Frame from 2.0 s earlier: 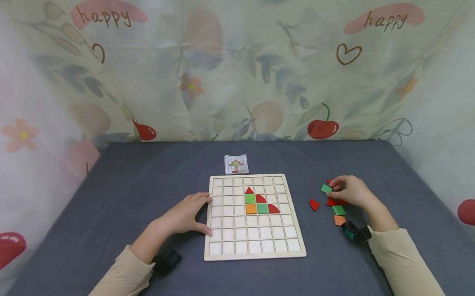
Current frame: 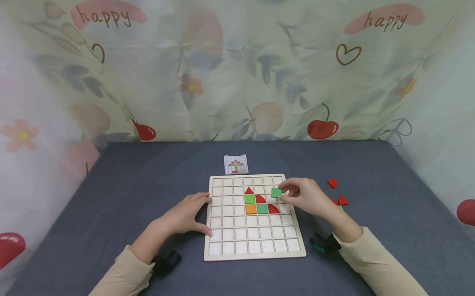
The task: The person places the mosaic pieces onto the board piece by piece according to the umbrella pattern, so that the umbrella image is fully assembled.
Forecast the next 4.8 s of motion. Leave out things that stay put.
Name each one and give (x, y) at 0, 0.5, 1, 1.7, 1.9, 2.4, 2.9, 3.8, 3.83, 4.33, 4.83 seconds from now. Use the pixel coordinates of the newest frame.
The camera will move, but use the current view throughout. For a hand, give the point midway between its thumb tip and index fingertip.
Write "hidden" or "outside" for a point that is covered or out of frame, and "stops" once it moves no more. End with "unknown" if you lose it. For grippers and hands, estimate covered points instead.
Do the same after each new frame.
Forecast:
green square tile: (276, 192) (268, 195) (257, 201) (243, 208) (242, 209) stops
right hand: (278, 193) (269, 196) (258, 200) (244, 207) (243, 209) (242, 208) (254, 200) (304, 200) (305, 201) (307, 204) (308, 200)

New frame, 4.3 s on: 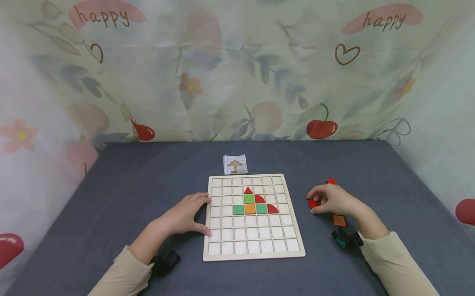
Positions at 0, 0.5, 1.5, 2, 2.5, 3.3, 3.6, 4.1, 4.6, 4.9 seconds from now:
red quarter-circle tile: (313, 204) (313, 200) (309, 197) (302, 195) (288, 194) (262, 194) (254, 191) (242, 191) (240, 194) (240, 195)
right hand: (307, 204) (307, 199) (302, 197) (295, 195) (284, 195) (259, 196) (250, 194) (237, 194) (235, 197) (235, 199)

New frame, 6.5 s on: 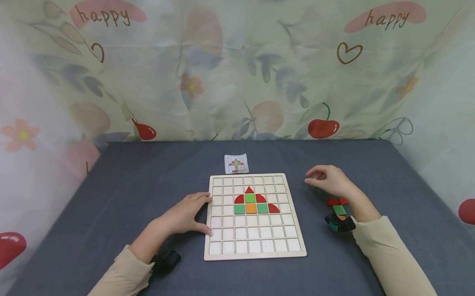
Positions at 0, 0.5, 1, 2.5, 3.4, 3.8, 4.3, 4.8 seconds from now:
red quarter-circle tile: (332, 183) (332, 183) (332, 181) (324, 177) (291, 184) (280, 189) (264, 195) (257, 197)
right hand: (303, 179) (332, 178) (330, 181) (317, 179) (287, 186) (276, 190) (261, 196) (254, 198)

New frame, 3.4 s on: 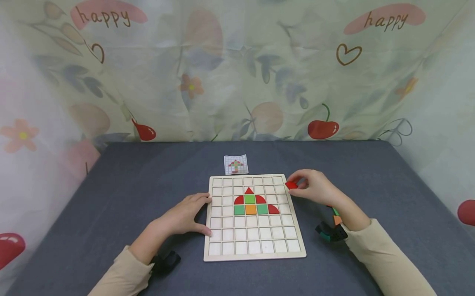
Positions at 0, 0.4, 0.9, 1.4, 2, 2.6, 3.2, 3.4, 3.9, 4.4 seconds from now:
red quarter-circle tile: (291, 185) (280, 189) (264, 195) (257, 198) (243, 202) (231, 208) (228, 210) stops
right hand: (287, 186) (276, 191) (260, 196) (254, 199) (241, 204) (230, 207) (228, 209) (228, 210) (229, 209) (257, 198)

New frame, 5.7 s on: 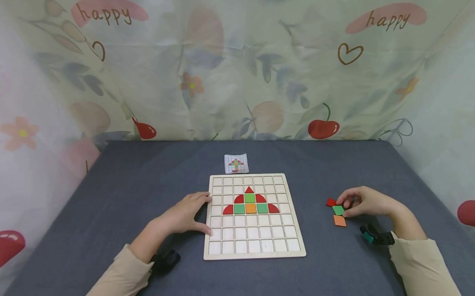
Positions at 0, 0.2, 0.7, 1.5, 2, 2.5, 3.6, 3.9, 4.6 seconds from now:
green square tile: (338, 210) (339, 211) (338, 210) (320, 201) (305, 198) (290, 201) (263, 215) (257, 219) (253, 220)
right hand: (337, 208) (338, 208) (336, 209) (320, 201) (305, 200) (291, 202) (264, 216) (258, 218) (255, 219)

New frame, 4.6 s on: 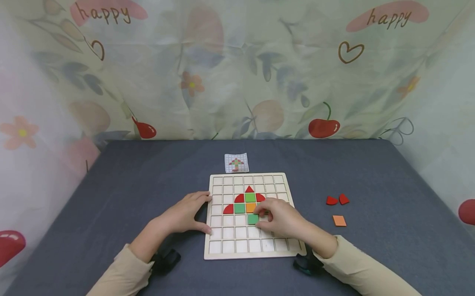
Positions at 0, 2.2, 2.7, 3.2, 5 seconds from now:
orange square tile: (339, 220) (339, 221) (338, 219) (327, 213) (283, 207)
right hand: (255, 218) (332, 217) (333, 218) (322, 213) (279, 207)

